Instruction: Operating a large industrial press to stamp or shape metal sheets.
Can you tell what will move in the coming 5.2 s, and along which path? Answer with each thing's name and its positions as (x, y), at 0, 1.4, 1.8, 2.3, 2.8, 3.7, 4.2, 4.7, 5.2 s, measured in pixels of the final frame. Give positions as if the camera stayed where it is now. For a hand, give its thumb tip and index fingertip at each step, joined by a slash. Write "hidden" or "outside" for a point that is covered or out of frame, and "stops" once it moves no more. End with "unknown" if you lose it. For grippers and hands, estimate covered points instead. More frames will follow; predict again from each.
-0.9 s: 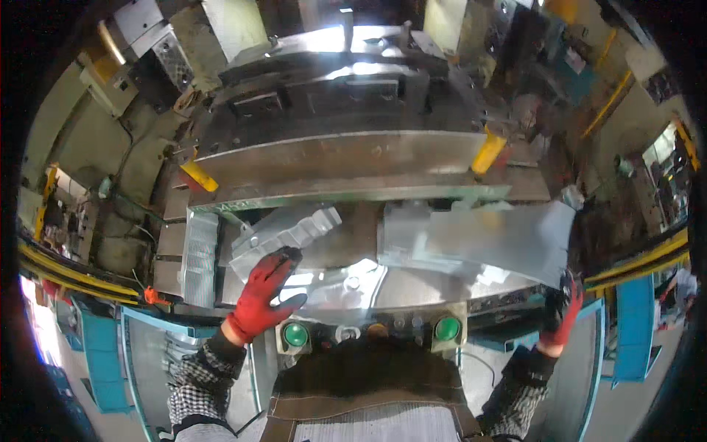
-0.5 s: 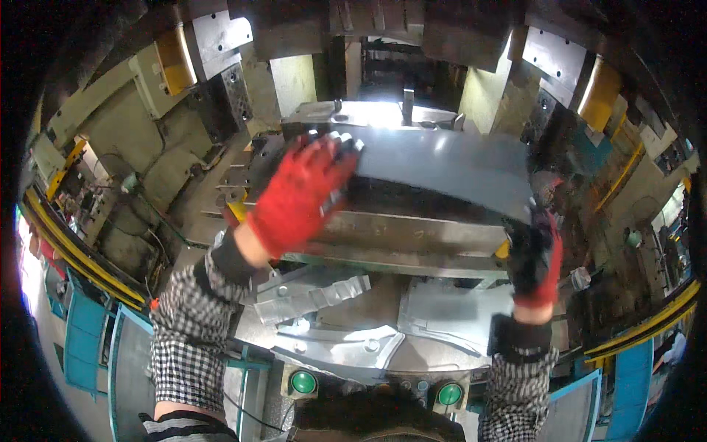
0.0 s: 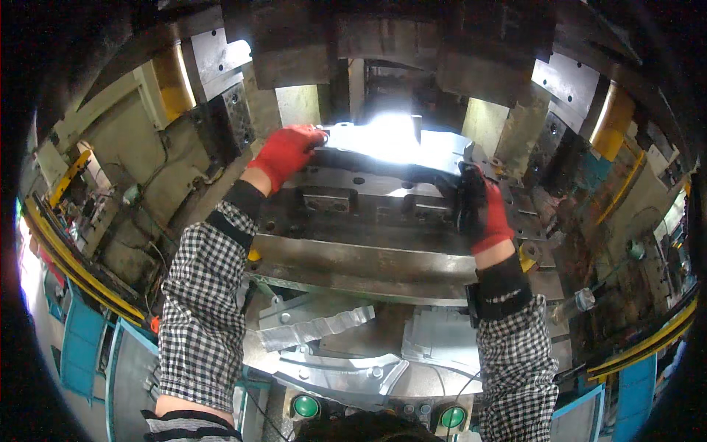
steel sheet panel: (398, 147) (392, 149) (392, 149) (392, 149) (404, 148) (427, 146) (391, 256) (354, 374) (349, 373)
flat steel sheet blank: (455, 338) (455, 338) (455, 338) (455, 338) (455, 338) (455, 338) (455, 338) (509, 353) (528, 298)
left hand: (313, 149)/(329, 134) (298, 401)/(295, 390) (305, 400)/(299, 385) (300, 397)/(288, 384) (296, 396)/(292, 387) (376, 157)/(391, 132) (301, 285)/(320, 258) (321, 397)/(332, 383) (336, 342)/(339, 286)
right hand: (481, 168)/(469, 164) (462, 415)/(474, 406) (450, 413)/(463, 402) (450, 413)/(461, 402) (450, 414)/(466, 397) (498, 412)/(502, 406) (522, 367)/(525, 362) (549, 368)/(548, 361) (587, 348)/(581, 327)

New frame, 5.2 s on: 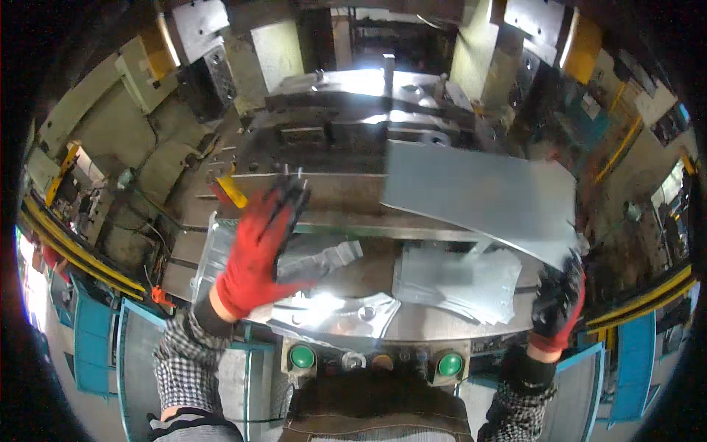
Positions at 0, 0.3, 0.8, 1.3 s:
flat steel sheet blank: (488, 197) (368, 80) (363, 84) (364, 84)
left hand: (307, 270)/(300, 205) (272, 106)/(284, 81) (284, 99)/(296, 88) (284, 128)/(287, 97)
right hand: (574, 278)/(566, 257) (460, 106)/(445, 97) (437, 112)/(423, 104) (454, 117)/(433, 109)

